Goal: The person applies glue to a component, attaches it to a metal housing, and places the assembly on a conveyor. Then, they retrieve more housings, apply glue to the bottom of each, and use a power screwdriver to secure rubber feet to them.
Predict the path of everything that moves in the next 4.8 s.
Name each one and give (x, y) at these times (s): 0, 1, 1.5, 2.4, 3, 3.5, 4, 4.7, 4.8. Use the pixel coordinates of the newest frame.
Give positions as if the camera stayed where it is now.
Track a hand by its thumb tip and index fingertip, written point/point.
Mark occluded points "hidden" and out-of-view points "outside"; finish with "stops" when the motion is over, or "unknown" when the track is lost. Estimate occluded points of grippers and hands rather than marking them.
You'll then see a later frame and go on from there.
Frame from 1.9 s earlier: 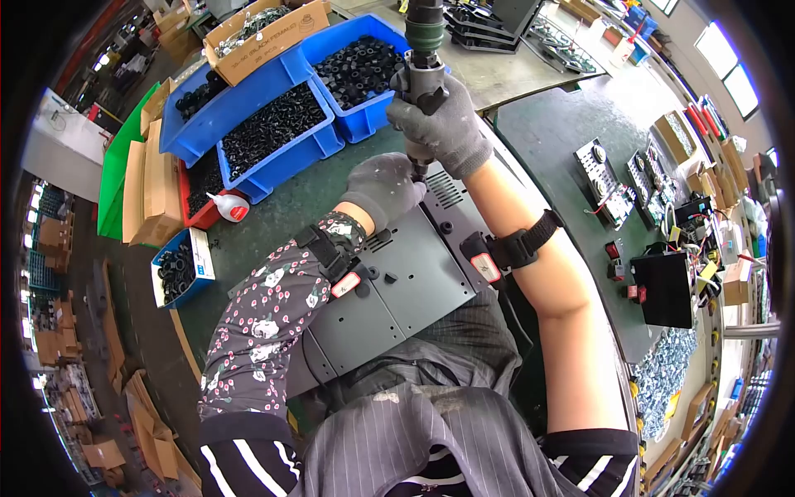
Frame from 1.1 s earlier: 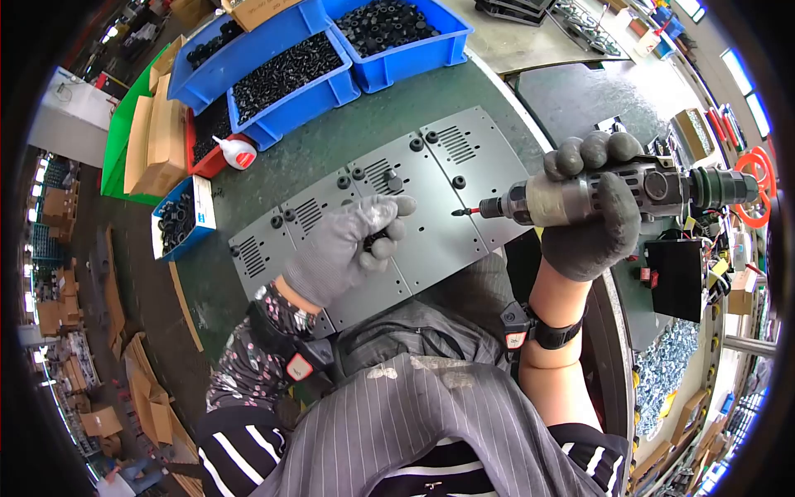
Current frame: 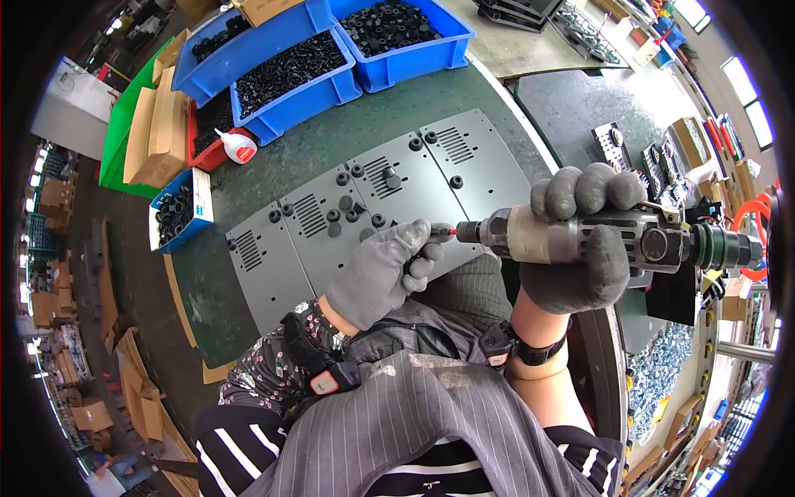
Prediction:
pneumatic power screwdriver: (599, 237) (593, 65) (517, 24) (595, 130) (540, 239) (535, 244) (560, 220) (628, 238) (642, 236)
handful of black screws: (409, 265) hidden hidden (339, 203) (365, 270) (369, 274) hidden hidden hidden
black rubber foot: (378, 220) (378, 220) (378, 220) (378, 220) (378, 220) (378, 220) (378, 220) (435, 210) (473, 213)
left hand: (419, 220)/(443, 239) (483, 119)/(478, 113) (485, 120)/(476, 115) (349, 172)/(370, 161) (372, 229)/(402, 231) (379, 232)/(413, 235) (394, 233)/(419, 230) (430, 218)/(436, 203) (466, 218)/(470, 203)
right hand: (606, 246)/(621, 186) (565, 51)/(580, 46) (484, 34)/(493, 23) (568, 121)/(581, 90) (576, 246)/(587, 159) (564, 248)/(575, 162) (599, 209)/(597, 171) (651, 230)/(655, 194) (664, 228)/(667, 193)

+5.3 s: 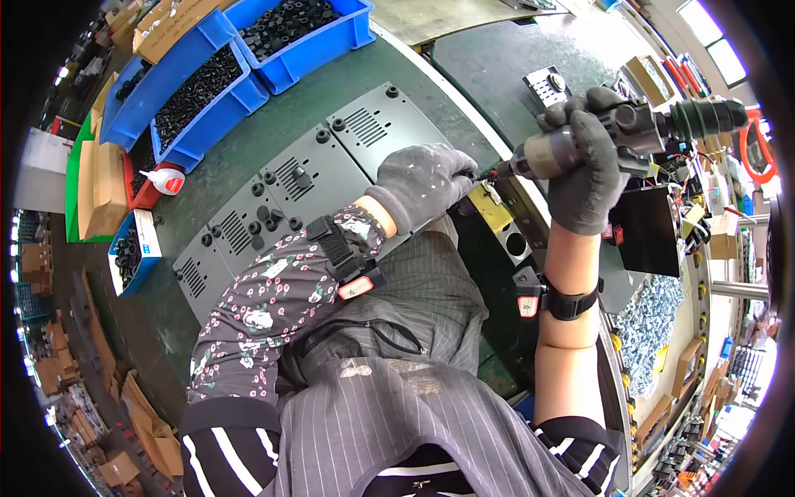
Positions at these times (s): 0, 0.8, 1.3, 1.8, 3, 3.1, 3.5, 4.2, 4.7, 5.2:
pneumatic power screwdriver: (599, 137) (556, 102) (500, 201) (396, 236) (511, 224) (535, 222) (544, 189) (456, 128) (514, 195) (456, 212)
handful of black screws: hidden hidden (322, 265) (315, 277) hidden hidden hidden hidden (316, 220) (320, 264)
black rubber foot: (296, 224) (296, 224) (296, 224) (296, 224) (310, 217) (311, 217) (412, 220) stops
left hand: (471, 183)/(471, 170) (425, 141)/(434, 136) (323, 225)/(348, 223) (307, 231)/(341, 247) (294, 225)/(288, 215) (308, 224)/(304, 211) (410, 227)/(413, 215) (411, 226)/(409, 211) (318, 187)/(345, 185) (323, 229)/(350, 220)
right hand: (582, 116)/(590, 95) (515, 106)/(520, 71) (530, 197)/(524, 101) (408, 243)/(428, 137) (523, 226)/(539, 144) (547, 220)/(560, 143) (530, 181)/(541, 123) (397, 160)/(403, 127) (515, 204)/(513, 106) (496, 205)/(501, 98)

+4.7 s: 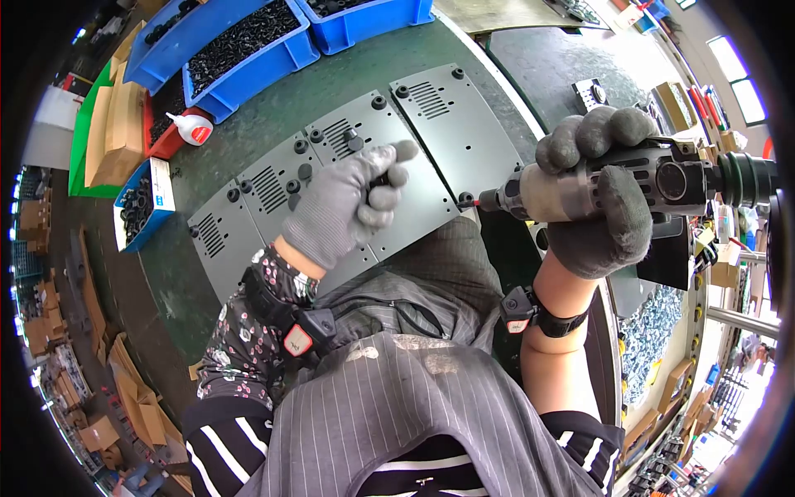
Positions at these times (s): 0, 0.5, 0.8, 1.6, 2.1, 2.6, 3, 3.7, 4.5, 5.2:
pneumatic power screwdriver: (615, 186) (580, 190) (568, 213) (575, 192) (603, 209) (560, 164) (543, 138) (534, 129) (528, 179) (442, 214)
handful of black screws: (376, 184) (374, 231) (372, 237) hidden hidden hidden hidden hidden (315, 248) (317, 253)
black rubber foot: (329, 204) (329, 204) (329, 204) (366, 208) (390, 210) (457, 205) (457, 203) hidden hidden hidden
left hand: (385, 149)/(412, 153) (385, 194)/(413, 189) (385, 203)/(416, 195) (336, 211)/(339, 191) (391, 222)/(393, 200) (447, 217)/(450, 200) (447, 216)/(448, 200) (444, 216)/(444, 202) (326, 213)/(349, 197) (313, 206)/(327, 248)
right hand: (619, 193)/(621, 115) (622, 190)/(629, 109) (596, 230)/(618, 153) (609, 192)/(605, 136) (621, 208)/(624, 147) (523, 155)/(550, 109) (484, 145)/(505, 103) (455, 163)/(464, 111) (539, 192)/(538, 85) (500, 232)/(499, 66)

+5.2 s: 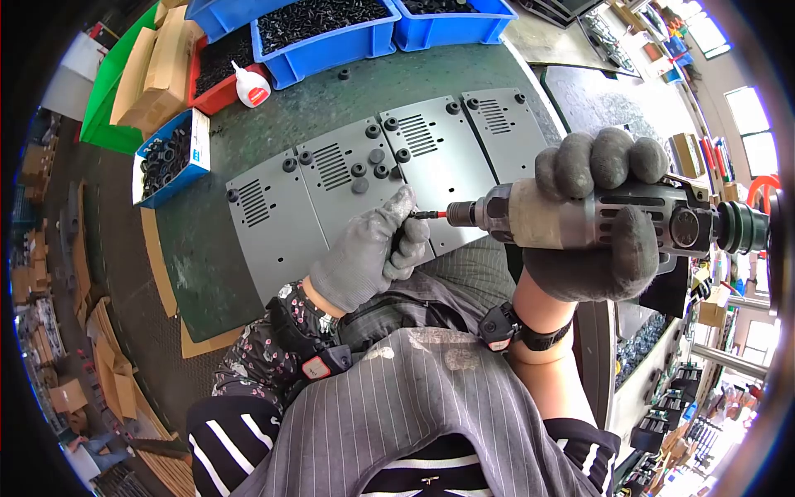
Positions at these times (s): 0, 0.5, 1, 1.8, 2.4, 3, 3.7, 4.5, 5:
pneumatic power screwdriver: (594, 216) (611, 235) (619, 228) (593, 230) (547, 186) (610, 225) (592, 253) (588, 198) (586, 203)
handful of black screws: (399, 237) hidden hidden hidden hidden (375, 236) (396, 253) hidden hidden
black rubber foot: (395, 173) (395, 173) (414, 201) (443, 248) stops
left hand: (403, 190)/(410, 234) (424, 209)/(432, 248) (397, 180)/(408, 163) (442, 256)/(444, 237) (446, 251)/(439, 232) (385, 190)/(411, 203) (402, 205)/(416, 245) (390, 159)/(380, 153) (381, 158)/(383, 162)
right hand: (634, 233)/(645, 136) (639, 257)/(651, 188) (644, 228)/(648, 176) (576, 235)/(586, 177) (471, 209)/(481, 164) (601, 233)/(610, 159) (603, 279)/(626, 197) (622, 190)/(615, 154) (617, 195)/(609, 154)

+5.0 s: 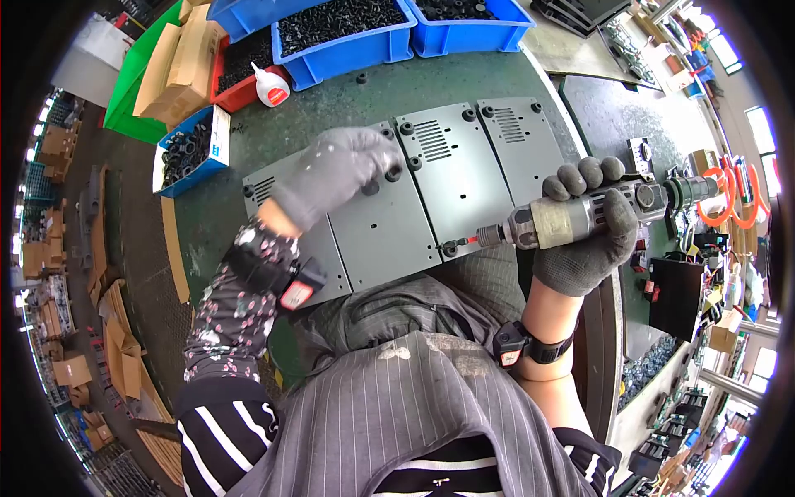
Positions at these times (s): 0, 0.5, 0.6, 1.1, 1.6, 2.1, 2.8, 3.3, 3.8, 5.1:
pneumatic power screwdriver: (590, 215) (592, 240) (587, 249) (534, 258) (500, 236) (566, 239) (579, 241) (579, 226) (569, 220) (391, 250)
handful of black screws: hidden hidden hidden hidden hidden (357, 226) (380, 257) hidden hidden hidden
black rubber foot: hidden (395, 233) (396, 237) (432, 259) stops
left hand: (390, 162)/(393, 166) (388, 240)/(390, 222) (392, 247)/(397, 226) (426, 267)/(429, 248) (421, 265)/(424, 241) (366, 191)/(392, 197) (398, 215)/(424, 219) (394, 234)/(427, 238) (369, 197)/(370, 184) (352, 289)/(344, 274)
right hand: (622, 208)/(616, 165) (614, 239)/(614, 180) (603, 247)/(609, 190) (488, 250)/(526, 202) (415, 252)/(431, 207) (576, 259)/(584, 161) (616, 249)/(631, 168) (629, 223)/(623, 172) (607, 213)/(596, 153) (320, 279)/(320, 244)

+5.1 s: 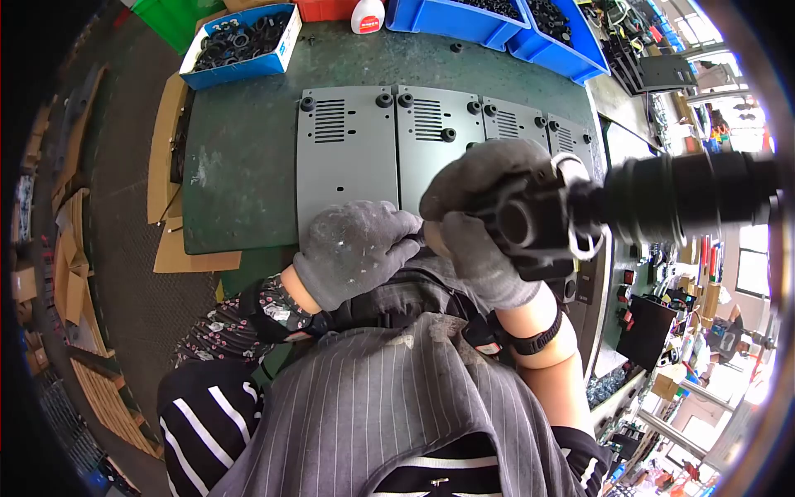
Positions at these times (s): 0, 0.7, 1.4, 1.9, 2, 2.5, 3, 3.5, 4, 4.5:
pneumatic power screwdriver: (547, 214) (638, 250) (644, 214) (642, 214) (642, 217) (632, 215) (606, 229) (531, 201) (508, 183) (615, 229)
handful of black screws: hidden (355, 177) hidden hidden hidden hidden hidden hidden hidden (327, 181)
black rubber foot: (448, 134) (448, 134) (448, 134) (448, 134) (448, 134) (448, 134) (380, 236) (384, 240) (389, 247) (398, 259)
left hand: (414, 244)/(410, 225) (376, 145)/(397, 145) (448, 166)/(455, 182) (456, 168)/(448, 198) (458, 176)/(452, 211) (450, 135)/(452, 117) (377, 243)/(385, 221) (396, 247)/(395, 227) (390, 245)/(386, 225) (347, 151)/(363, 147)
right hand: (435, 220)/(463, 182) (603, 245)/(628, 176) (677, 227)/(682, 167) (674, 235)/(682, 177) (680, 233)/(683, 179) (664, 211)/(661, 175) (617, 231)/(615, 160) (433, 232)/(460, 167) (402, 217)/(426, 161) (568, 236)/(590, 161)

